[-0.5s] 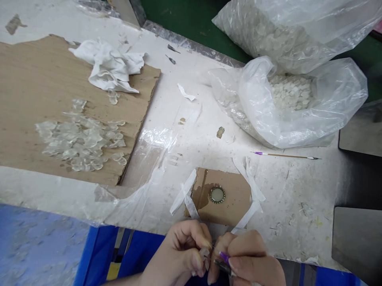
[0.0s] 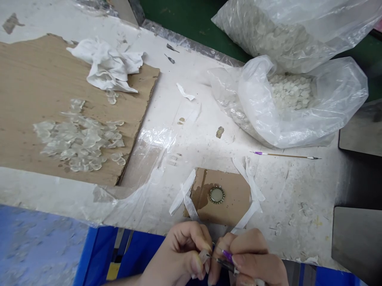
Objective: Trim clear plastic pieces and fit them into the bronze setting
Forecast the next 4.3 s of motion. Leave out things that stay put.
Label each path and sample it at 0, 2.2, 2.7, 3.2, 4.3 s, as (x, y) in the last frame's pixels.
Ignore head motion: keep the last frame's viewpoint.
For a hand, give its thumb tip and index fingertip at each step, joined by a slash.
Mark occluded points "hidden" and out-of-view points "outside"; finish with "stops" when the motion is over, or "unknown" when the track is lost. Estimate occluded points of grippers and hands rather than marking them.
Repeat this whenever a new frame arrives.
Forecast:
thin wooden stick tool with purple tip: (242, 269) outside (330, 243) outside outside
small clear plastic piece: (204, 256) hidden hidden (225, 269) (218, 269)
right hand: (243, 274)/(229, 259) (322, 284)/(301, 255) (313, 217)/(305, 214) (288, 252)/(283, 254) outside

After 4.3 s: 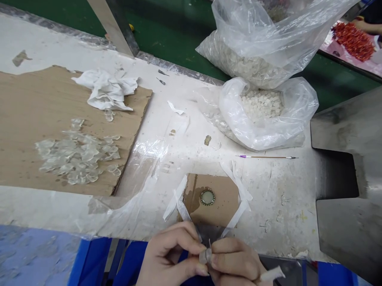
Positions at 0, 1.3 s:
thin wooden stick tool with purple tip: (267, 277) (247, 235)
right hand: (214, 278)/outside (291, 260)/(241, 212)

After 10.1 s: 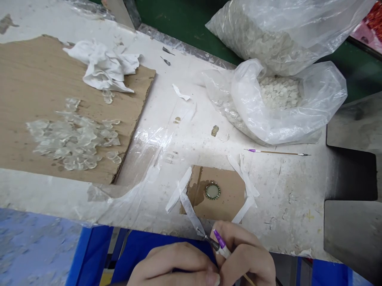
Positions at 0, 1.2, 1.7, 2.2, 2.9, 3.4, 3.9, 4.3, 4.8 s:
thin wooden stick tool with purple tip: (234, 261) (239, 260) (237, 240) (247, 222) (241, 229) (241, 230) (248, 232) (260, 256) (253, 252)
small clear plastic piece: hidden (210, 275) (181, 233) hidden hidden hidden hidden hidden hidden
small clear plastic piece: hidden hidden hidden hidden hidden hidden (183, 223) (188, 242) (190, 244)
right hand: (213, 278)/outside outside (235, 251)/(216, 246) (230, 215)/(223, 208) (226, 205)/(212, 199) (225, 206)/(211, 199) (228, 205)/(215, 199) (238, 256)/(217, 247) (225, 252)/(204, 244)

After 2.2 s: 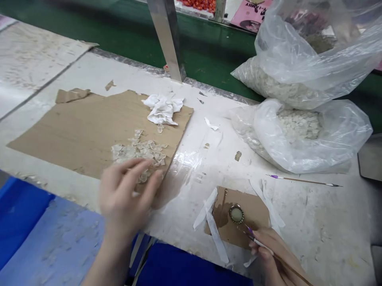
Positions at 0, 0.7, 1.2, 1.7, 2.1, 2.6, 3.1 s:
thin wooden stick tool with purple tip: (273, 254) (268, 261) (269, 262) (276, 265) outside (285, 283) outside
small clear plastic piece: hidden hidden hidden (215, 245) (220, 264) stops
left hand: (157, 172)/(161, 161) (197, 205)/(203, 204) (196, 202)/(204, 202) (216, 244)/(224, 241) (225, 271)/(227, 267) (227, 280)/(229, 275) (223, 267)/(224, 250)
right hand: (255, 245)/(249, 235) (250, 233)/(238, 225) (249, 233)/(237, 224) (253, 234)/(241, 225) outside/(250, 272) (256, 279)/(238, 266) (256, 279)/(241, 265)

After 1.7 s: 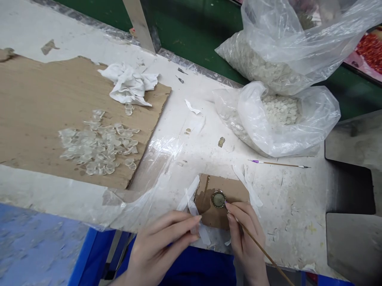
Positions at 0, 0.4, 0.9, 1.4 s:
thin wooden stick tool with purple tip: (254, 240) (267, 260) (261, 257) (264, 260)
small clear plastic piece: (195, 230) (199, 247) (202, 250) (203, 247)
left hand: (196, 229)/(204, 225) (205, 253)/(207, 250) (207, 261)/(208, 257) (204, 249)/(204, 234)
right hand: (234, 214)/(223, 208) (247, 261)/(228, 252) (235, 257)/(217, 248) (235, 257)/(219, 246)

